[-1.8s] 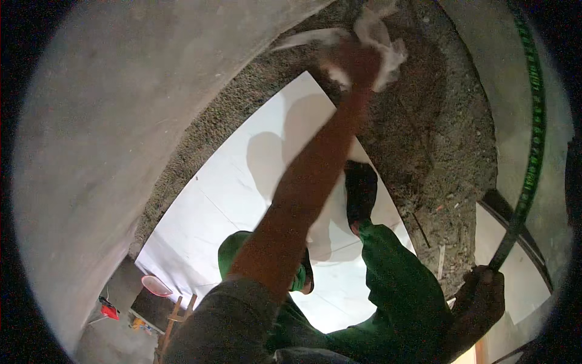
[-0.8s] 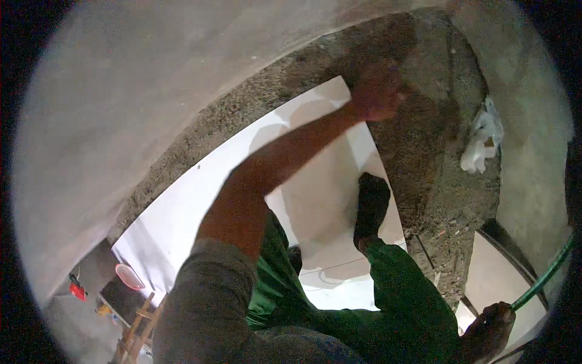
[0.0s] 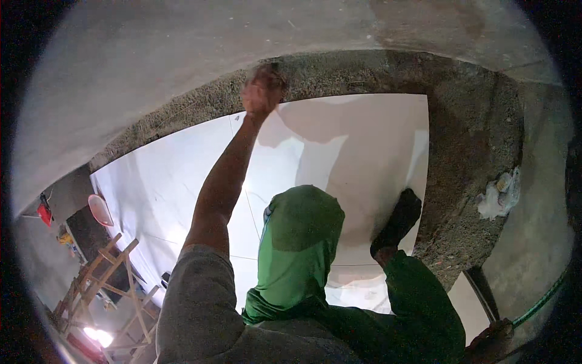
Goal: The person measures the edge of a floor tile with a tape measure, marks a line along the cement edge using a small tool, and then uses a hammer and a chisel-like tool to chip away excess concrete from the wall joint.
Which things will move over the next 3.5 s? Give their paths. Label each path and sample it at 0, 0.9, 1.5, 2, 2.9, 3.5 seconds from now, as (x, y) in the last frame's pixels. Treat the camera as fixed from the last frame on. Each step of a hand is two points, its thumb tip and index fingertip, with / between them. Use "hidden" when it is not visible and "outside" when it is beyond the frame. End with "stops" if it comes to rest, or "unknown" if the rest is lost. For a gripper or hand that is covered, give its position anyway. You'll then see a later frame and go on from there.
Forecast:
green tape measure: (542, 301) (541, 305) (539, 304) (539, 302) (533, 313) (522, 326)
left hand: (275, 87)/(267, 72) (265, 75)/(244, 70) (328, 71)/(307, 58) (240, 83)/(231, 76) (241, 126)/(222, 130) (358, 82)/(334, 61)
right hand: (512, 319)/(511, 318) (514, 319)/(517, 315) (513, 320)/(515, 316) (517, 314)/(518, 309) (508, 330)/(507, 326) (504, 329)/(501, 327)

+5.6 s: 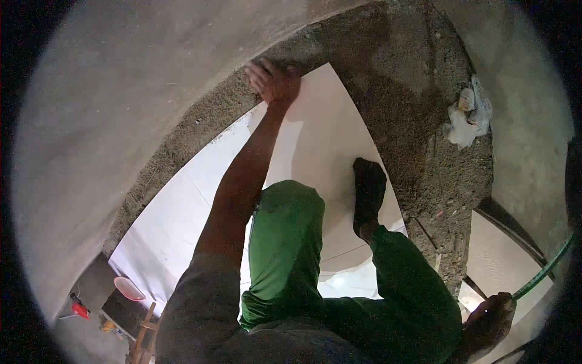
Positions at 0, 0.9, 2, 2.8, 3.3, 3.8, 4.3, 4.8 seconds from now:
green tape measure: (544, 271) hidden (196, 106) (216, 197) (200, 188) stops
left hand: (284, 67)/(263, 57) (211, 135)/(192, 131) (222, 217)/(209, 221) (220, 241)/(212, 249) (204, 255)/(202, 263) unknown
right hand: (509, 302)/(501, 299) (521, 236)/(508, 231) (209, 111)/(226, 104) (209, 205)/(215, 198) (148, 175)/(147, 171) (140, 182)/(140, 179) (140, 183)/(136, 184) (145, 194)/(139, 194)

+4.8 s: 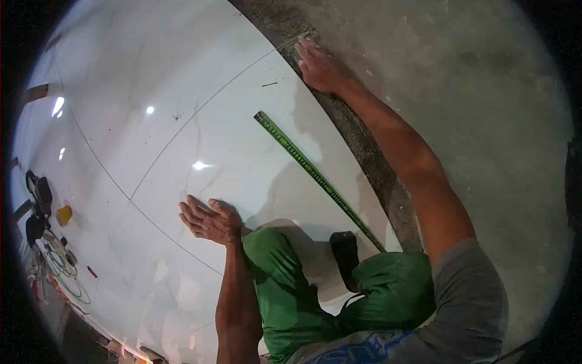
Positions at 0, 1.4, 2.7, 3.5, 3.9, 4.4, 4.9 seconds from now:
thin white string: (293, 40) (293, 40) (334, 84) (384, 133) (469, 225) hidden hidden
left hand: (211, 201)/(188, 198) (211, 202)/(188, 200) (213, 200)/(189, 198) (211, 200)/(188, 197) (212, 193)/(189, 191) (192, 187)/(172, 187) (197, 184)/(182, 186)
right hand: (302, 62)/(299, 44) (347, 106)/(343, 85) (346, 101)/(349, 102) (414, 186)/(411, 187) (484, 183)/(485, 199) (478, 250)/(477, 255) (503, 279)/(500, 289)

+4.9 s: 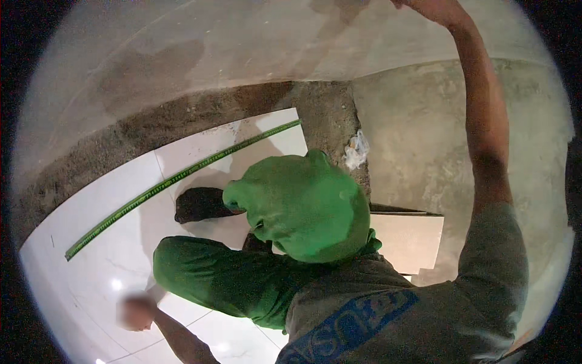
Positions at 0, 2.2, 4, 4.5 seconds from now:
thin white string: hidden (157, 62) (96, 161) (113, 148)
left hand: (122, 305)/(123, 315) (129, 303)/(128, 318) (177, 125)/(168, 129) (221, 148)/(224, 137)
right hand: outside (386, 34)/(384, 27) (168, 103)/(162, 117) (187, 125)/(191, 128)

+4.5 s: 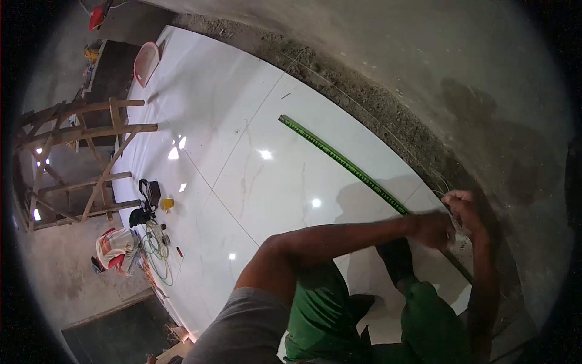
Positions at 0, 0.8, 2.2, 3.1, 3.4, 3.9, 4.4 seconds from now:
thin white string: (400, 136) (426, 152) (478, 183) hidden hidden hidden hidden
left hand: (440, 244)/(450, 242) (408, 152)/(411, 148) (465, 167)/(461, 161) (348, 194)/(337, 178) (349, 197)/(340, 182) (342, 198)/(335, 183) (342, 201)/(335, 185)
right hand: (449, 200)/(446, 204) (500, 247)/(502, 248) (489, 205)/(489, 189) unknown

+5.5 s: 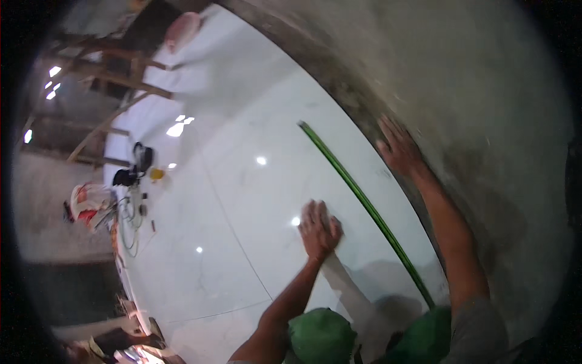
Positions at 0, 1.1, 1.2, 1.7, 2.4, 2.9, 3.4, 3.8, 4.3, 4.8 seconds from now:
small grey concrete chip: hidden hidden hidden hidden (391, 117) (377, 134) (388, 133) (360, 95) (379, 126) (405, 160)
right hand: (384, 142)/(387, 120) (386, 157)/(393, 153) (391, 154)/(397, 137) (401, 134)/(399, 118) (396, 135)/(397, 114) (381, 140)/(383, 127) (391, 146)/(392, 132) (364, 109)/(368, 104) (383, 129)/(386, 117) (412, 169)/(416, 157)

